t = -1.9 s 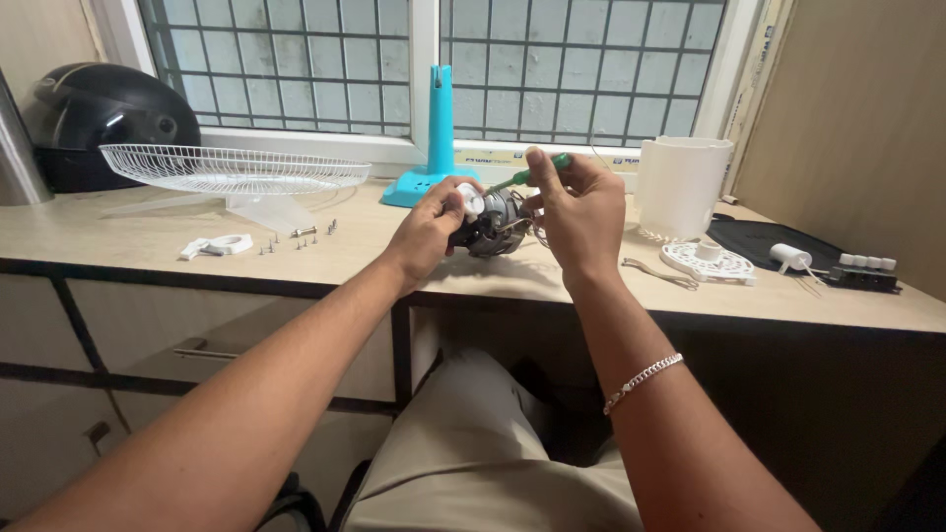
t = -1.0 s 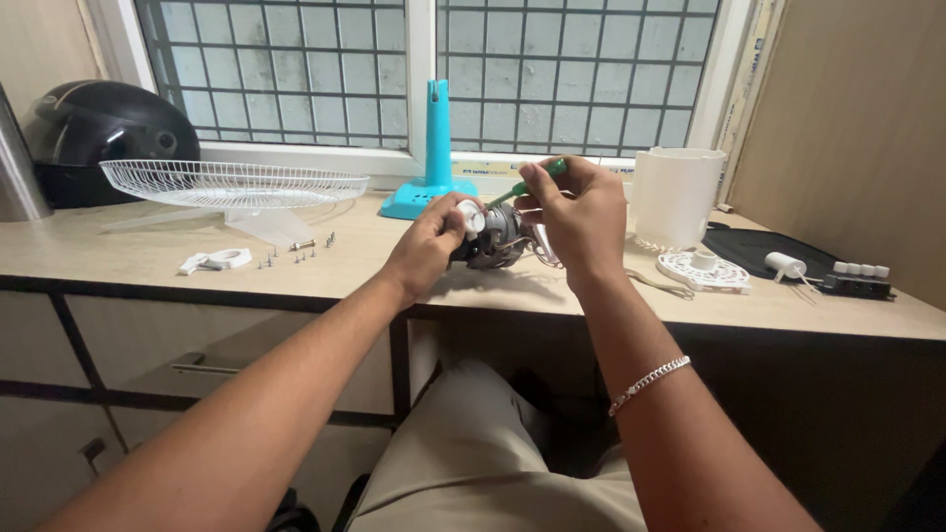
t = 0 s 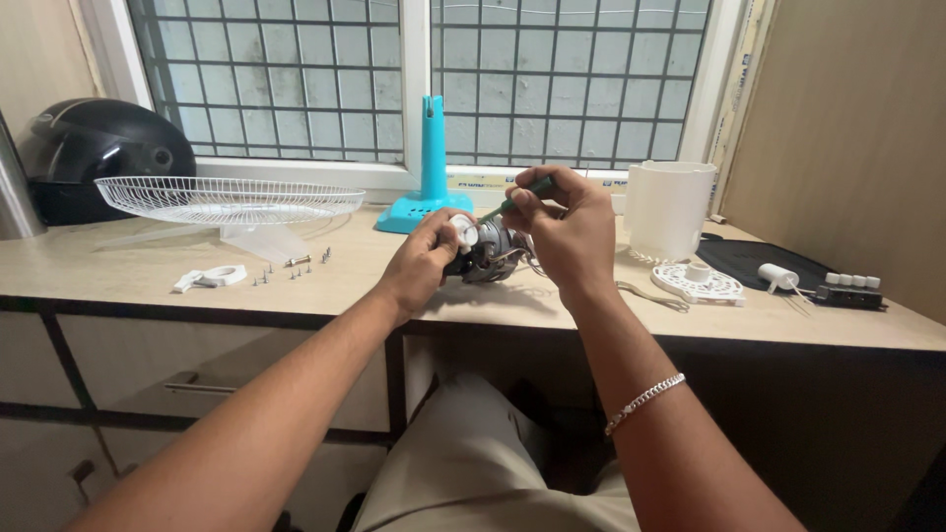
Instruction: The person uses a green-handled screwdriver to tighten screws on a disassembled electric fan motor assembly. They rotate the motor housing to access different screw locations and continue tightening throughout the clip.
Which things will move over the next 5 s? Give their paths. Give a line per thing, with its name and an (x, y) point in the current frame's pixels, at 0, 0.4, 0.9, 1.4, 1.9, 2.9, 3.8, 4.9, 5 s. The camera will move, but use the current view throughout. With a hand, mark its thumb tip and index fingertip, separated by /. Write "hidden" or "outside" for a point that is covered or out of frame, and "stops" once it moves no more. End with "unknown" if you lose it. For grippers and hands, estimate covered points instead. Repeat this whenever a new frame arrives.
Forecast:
right hand: (517, 190)/(516, 182) (518, 187)/(517, 184) (523, 193)/(521, 183) (512, 193)/(519, 175) (506, 194)/(522, 159) (509, 193)/(514, 175) (498, 191)/(514, 151) (491, 179)/(507, 146) (491, 185)/(500, 153)

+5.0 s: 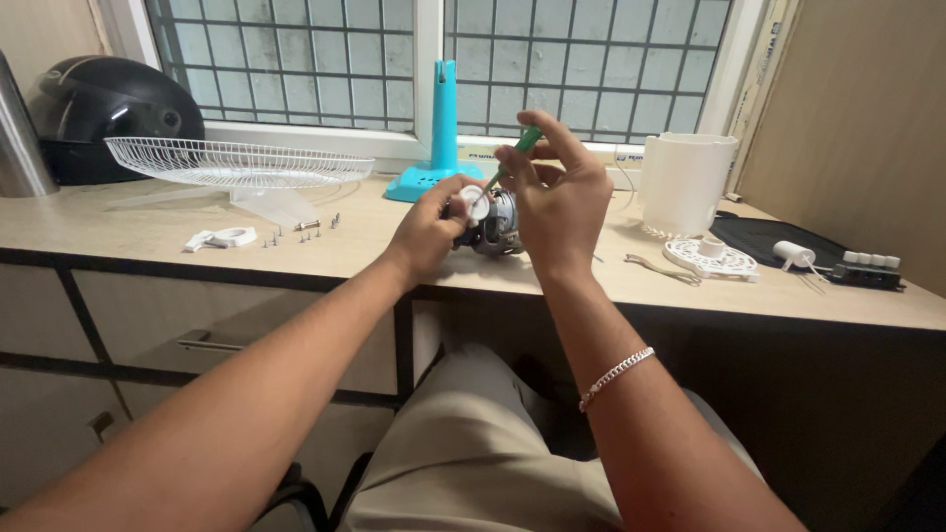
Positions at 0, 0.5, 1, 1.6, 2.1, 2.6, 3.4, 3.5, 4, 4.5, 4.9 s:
left hand: (468, 215)/(488, 194) (467, 195)/(484, 190) (470, 218)/(484, 192) (464, 220)/(484, 197) (464, 223)/(485, 198) (466, 222)/(485, 197) (463, 223)/(486, 194) (464, 222)/(485, 196) (462, 224)/(486, 197) (464, 224)/(485, 195) (468, 215)/(483, 196)
right hand: (504, 146)/(515, 112) (516, 153)/(524, 132) (516, 152)/(531, 137) (503, 152)/(529, 109) (506, 158)/(534, 105) (516, 160)/(535, 108) (521, 160)/(546, 103) (519, 159)/(522, 105) (509, 154)/(528, 116) (515, 149)/(524, 115) (521, 161)/(529, 114)

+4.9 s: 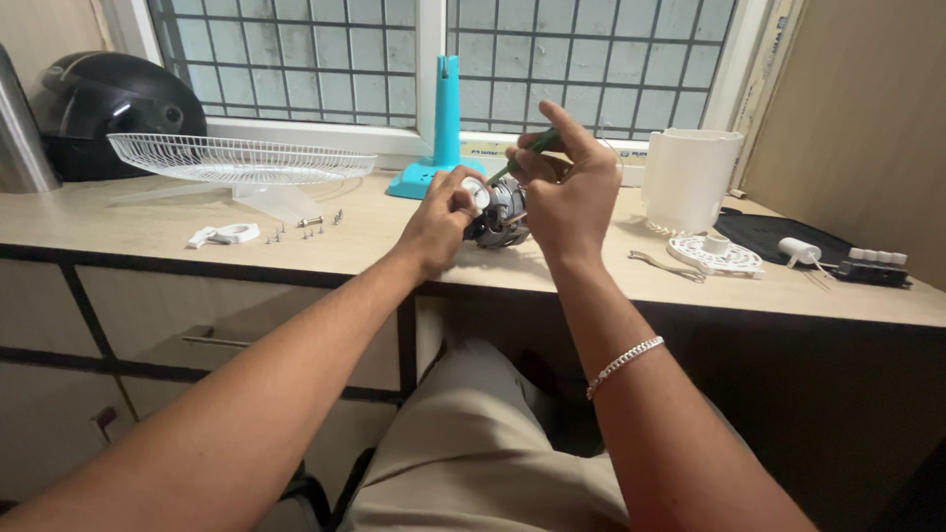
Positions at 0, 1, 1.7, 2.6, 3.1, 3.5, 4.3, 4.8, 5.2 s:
green-handled screwdriver: (519, 158) (516, 163) (511, 165) (509, 164) (550, 178) (534, 204) (531, 176) stops
left hand: (473, 211)/(487, 191) (506, 208)/(466, 174) (476, 190)/(470, 179) (468, 194)/(474, 186) (486, 188)/(488, 190) (492, 195)/(478, 188) (486, 194)/(477, 182) (494, 202)/(489, 188) (503, 207)/(497, 194)
right hand: (526, 155)/(535, 107) (522, 152)/(534, 109) (516, 154)/(529, 117) (512, 155)/(534, 121) (553, 154)/(566, 133) (525, 171)/(537, 159) (528, 146)/(559, 142) (535, 143)/(575, 136) (536, 143)/(576, 141)

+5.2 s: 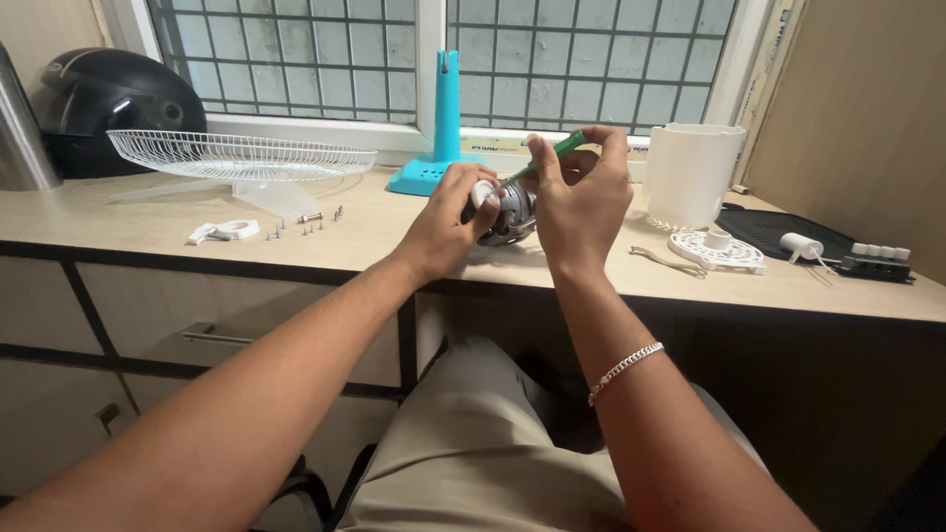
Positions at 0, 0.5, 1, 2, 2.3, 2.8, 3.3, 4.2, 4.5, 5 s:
left hand: (502, 201)/(495, 188) (494, 193)/(490, 185) (500, 204)/(494, 190) (487, 190)/(487, 180) (487, 190)/(487, 180) (469, 202)/(487, 183) (465, 191)/(479, 180) (464, 201)/(485, 179) (461, 204)/(485, 181) (475, 174)/(484, 179)
right hand: (534, 136)/(575, 134) (531, 141)/(572, 139) (534, 139)/(575, 135) (530, 139)/(568, 137) (528, 141)/(569, 139) (525, 143)/(560, 144) (520, 146)/(554, 145) (519, 137)/(557, 135) stops

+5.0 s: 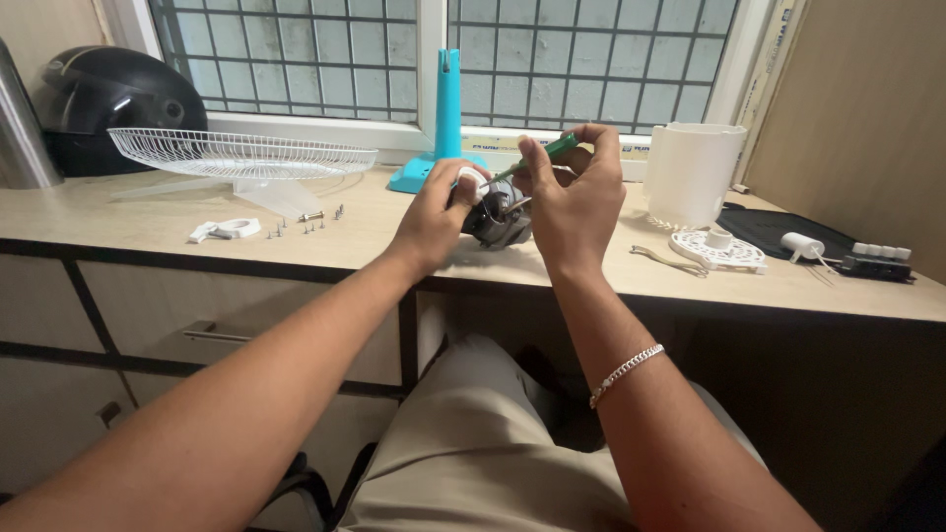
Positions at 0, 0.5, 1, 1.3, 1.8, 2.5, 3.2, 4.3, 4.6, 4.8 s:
left hand: (476, 173)/(486, 178) (456, 174)/(482, 184) (461, 174)/(484, 179) (465, 174)/(486, 179) (455, 175)/(472, 171) (465, 176)/(469, 193) (464, 186)/(475, 186) (470, 200)/(482, 175) stops
right hand: (526, 140)/(564, 139) (531, 134)/(568, 134) (532, 132)/(570, 130) (531, 133)/(570, 131) (533, 134)/(571, 132) (541, 134)/(579, 132) stops

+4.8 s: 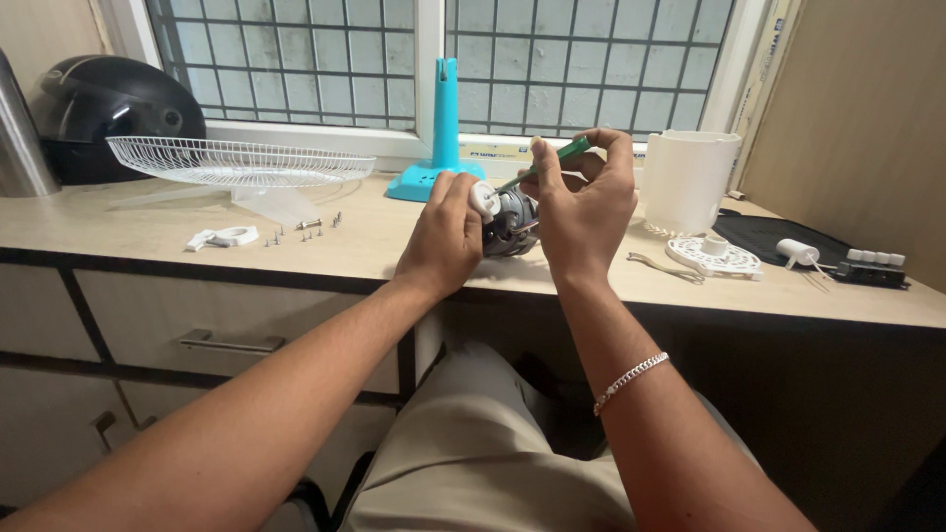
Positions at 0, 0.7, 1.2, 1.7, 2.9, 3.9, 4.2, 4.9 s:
right hand: (538, 139)/(575, 135) (535, 153)/(551, 125) (530, 152)/(566, 94) (534, 155)/(568, 100) (525, 147)/(552, 102) (551, 149)/(570, 111) (532, 150)/(548, 110) (530, 140)/(548, 98)

